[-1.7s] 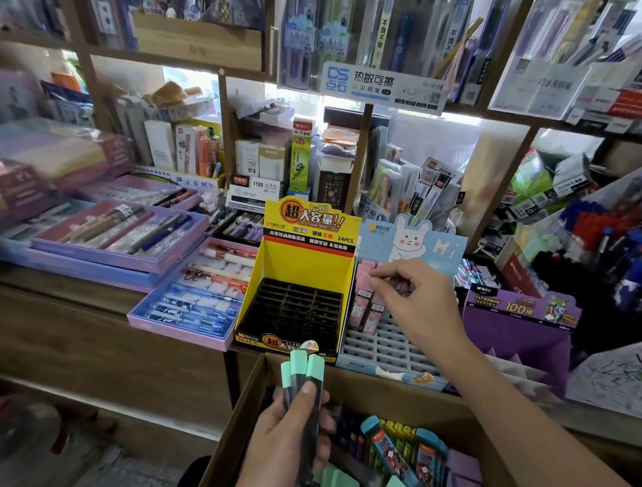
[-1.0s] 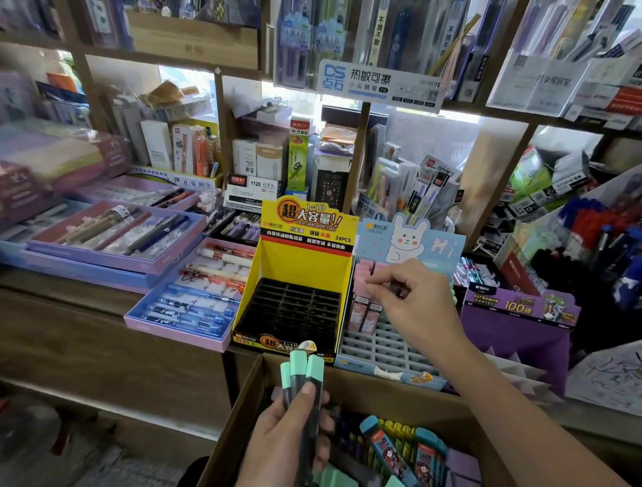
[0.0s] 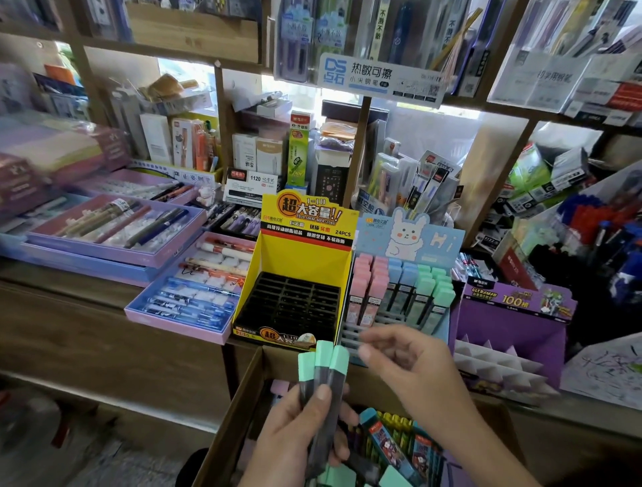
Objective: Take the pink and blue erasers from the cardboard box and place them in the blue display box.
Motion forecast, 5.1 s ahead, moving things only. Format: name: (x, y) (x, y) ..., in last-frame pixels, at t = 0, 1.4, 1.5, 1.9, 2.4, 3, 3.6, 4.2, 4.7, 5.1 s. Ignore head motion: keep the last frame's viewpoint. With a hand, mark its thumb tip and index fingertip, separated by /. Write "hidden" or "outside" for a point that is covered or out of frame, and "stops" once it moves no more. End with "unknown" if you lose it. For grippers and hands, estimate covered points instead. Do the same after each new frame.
green-capped slim case: (332, 397) (436, 347) (445, 329) (439, 309) (433, 315) (439, 312) (437, 313) (447, 311) (447, 311) hidden
green-capped slim case: (322, 371) (306, 362) (309, 363) (307, 359) (305, 359) (305, 359) (307, 356) (316, 386) (364, 354) (439, 312)
green-capped slim case: (306, 376) (291, 365) (292, 366) (288, 363) (286, 362) (288, 363) (286, 361) (292, 377) (284, 361) (287, 357)
left hand: (330, 387)/(351, 386) (306, 380)/(318, 384) (307, 380)/(319, 384) (304, 376)/(316, 379) (303, 376)/(315, 377) (305, 376)/(316, 376) (306, 375)/(313, 378) (327, 413)/(326, 393) (299, 370)/(310, 381) (291, 359)/(306, 368)
right hand: (360, 351)/(358, 340) (455, 327)/(455, 307) (462, 314)/(463, 298) (449, 292)/(447, 280) (440, 295)/(437, 286) (440, 293)/(437, 287) (433, 294)/(433, 284) (336, 364)/(335, 371) (393, 341)/(391, 326) (463, 297)/(462, 286)

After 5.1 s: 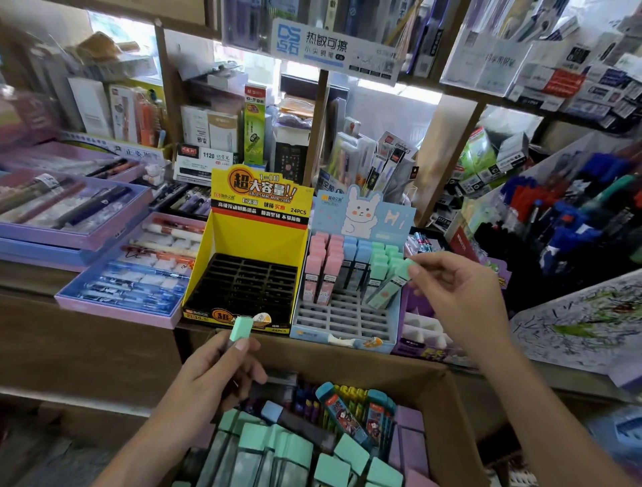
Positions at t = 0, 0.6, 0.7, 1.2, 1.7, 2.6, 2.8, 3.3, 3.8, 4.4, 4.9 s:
green-capped slim case: (239, 336) (244, 338) (245, 339) (250, 336) (305, 329) (383, 283) (380, 278) (375, 289) stops
left hand: (243, 338)/(259, 346) (250, 347)/(264, 360) (249, 349)/(265, 359) (251, 350)/(272, 346) (311, 338)/(316, 331) (386, 286)/(381, 291) (386, 284)/(373, 286) (392, 292)/(384, 284) (372, 287)/(375, 286) (376, 291)/(366, 291) (318, 367)/(322, 362)
right hand: (411, 271)/(410, 260) (408, 279)/(401, 271) (406, 279)/(399, 276) (408, 284)/(404, 274) (382, 400)/(381, 388) (372, 439)/(370, 427) (372, 437)/(371, 427) (372, 440)/(371, 428) (372, 440)/(371, 424) (373, 442)/(371, 425) (368, 431)/(363, 415)

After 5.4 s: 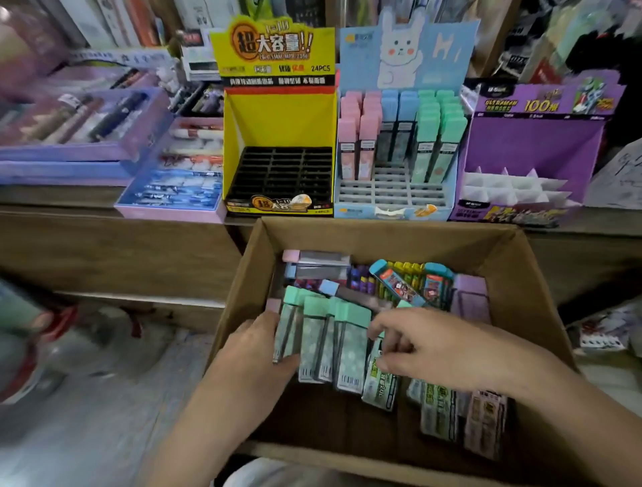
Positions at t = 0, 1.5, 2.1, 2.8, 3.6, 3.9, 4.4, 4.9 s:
green-capped slim case: (285, 323) (289, 310) (288, 339) (280, 329) (252, 302) (252, 301) (254, 299) (259, 294)
blue-capped slim case: (353, 296) (353, 296) (345, 293) (311, 303) (277, 332) (275, 331) (276, 332) (281, 326)
pink-capped slim case: (316, 258) (316, 258) (316, 258) (316, 258) (304, 258) (312, 272) (317, 270) (325, 257)
left hand: (301, 346)/(293, 319) (299, 367)/(312, 354) (301, 307)/(300, 296) (294, 295)/(304, 296) (282, 296)/(284, 298) (283, 295)/(287, 295) (290, 293)/(291, 306) (296, 291)/(295, 298)
right hand: (371, 359)/(362, 335) (351, 346)/(344, 329) (355, 294)/(359, 291) (313, 314)/(316, 296) (324, 279)/(318, 252) (328, 287)/(325, 267) (331, 282)/(328, 272) (341, 281)/(333, 268)

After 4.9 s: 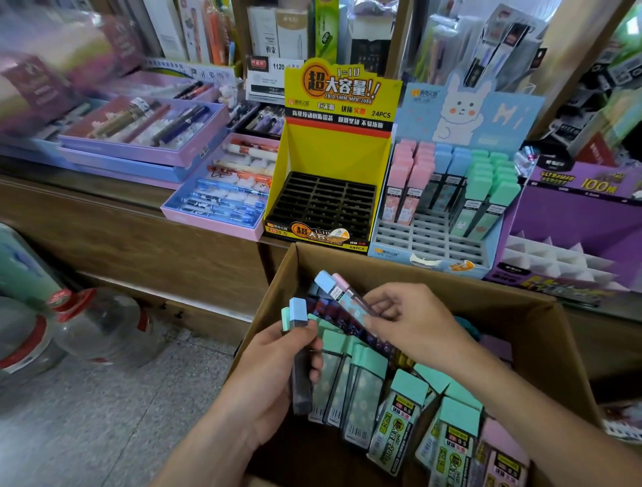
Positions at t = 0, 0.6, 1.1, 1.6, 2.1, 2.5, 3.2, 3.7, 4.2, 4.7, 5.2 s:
green-capped slim case: (286, 321) (329, 308) (318, 303) (300, 296) (300, 300) (301, 300) (307, 306) (333, 302) (337, 266) (323, 271) (312, 262)
blue-capped slim case: (300, 357) (341, 355) (336, 358) (307, 291) (306, 292) (307, 295) (319, 299) (347, 294) (356, 263) (342, 268) (330, 258)
blue-capped slim case: (346, 299) (360, 327) (340, 325) (318, 321) (320, 323) (320, 322) (337, 296) (361, 293) (415, 258) (455, 184) (445, 184)
pink-capped slim case: (353, 294) (380, 330) (397, 318) (426, 210) (418, 196) (398, 202) (392, 199) stops
left hand: (323, 325)/(320, 332) (370, 315)/(377, 322) (350, 304)/(358, 310) (329, 295)/(336, 306) (329, 296)/(337, 305) (330, 298)/(338, 309) (345, 302)/(346, 298) (360, 301)/(375, 292) (362, 274)/(364, 279) (346, 275)/(350, 277) (334, 266)/(342, 268)
right hand: (365, 320)/(360, 306) (368, 361)/(370, 335) (393, 316)/(389, 313) (425, 215)/(428, 218) (417, 202)/(421, 205) (404, 207)/(404, 213) (400, 216)/(399, 209) (370, 284)/(371, 274) (445, 228)/(447, 213) (485, 162)/(487, 159) (460, 159)/(460, 155)

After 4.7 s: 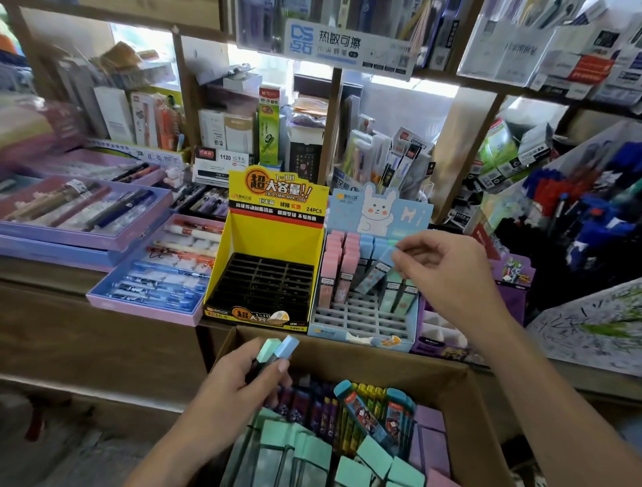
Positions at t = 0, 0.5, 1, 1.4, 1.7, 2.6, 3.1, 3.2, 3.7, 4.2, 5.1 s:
green-capped slim case: (263, 357) (251, 349) (253, 349) (254, 352) (257, 352) stops
blue-capped slim case: (281, 354) (270, 345) (272, 344) (275, 348) (280, 350) (375, 282) (378, 267) (377, 268) (376, 270) (375, 276) (376, 269)
blue-capped slim case: (376, 271) (369, 269) (364, 270) stops
left hand: (285, 361)/(289, 362) (273, 352)/(281, 353) (273, 352)/(281, 353) (277, 354)/(281, 361) (281, 357)/(285, 354) (274, 354)/(284, 359) stops
right hand: (395, 255)/(396, 253) (378, 250)/(378, 246) (371, 252)/(371, 249) (371, 251)/(370, 241) (311, 319)/(304, 304) (393, 259)/(389, 251) (389, 245)/(387, 242) (389, 246)/(385, 243) (385, 252)/(382, 248) (382, 249)/(377, 243) (384, 247)/(381, 237)

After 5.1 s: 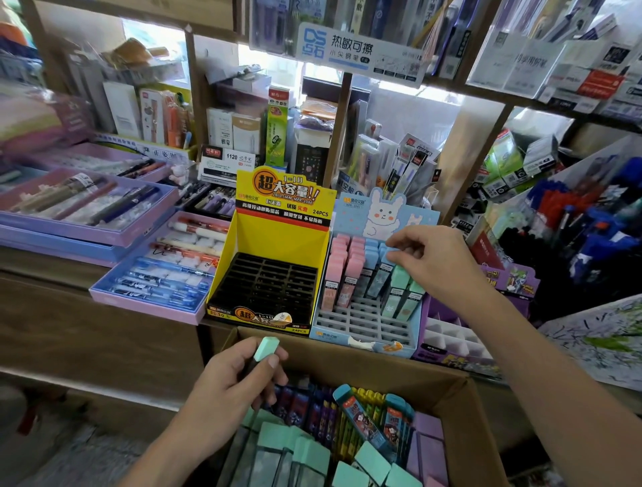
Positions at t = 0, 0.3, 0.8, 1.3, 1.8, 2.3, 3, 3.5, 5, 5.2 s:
green-capped slim case: (263, 354) (263, 354) (262, 354) (295, 373) (307, 384) (398, 322) (410, 297) (400, 304) (393, 307) (393, 307)
left hand: (275, 356)/(286, 358) (273, 355)/(286, 359) (271, 356)/(286, 359) (295, 382)/(308, 354) (309, 401)/(317, 375) (296, 439)/(300, 424) (295, 439)/(300, 422) (294, 437)/(301, 423) (195, 459)/(208, 407) (193, 458)/(204, 407)
right hand: (390, 253)/(387, 243) (389, 255)/(387, 248) (385, 258)/(379, 254) (343, 330)/(334, 327) (316, 375)/(315, 369) (417, 303)/(417, 296) (422, 281)/(419, 272) (417, 287)/(410, 280) (235, 392)/(256, 389) (227, 389)/(245, 396)

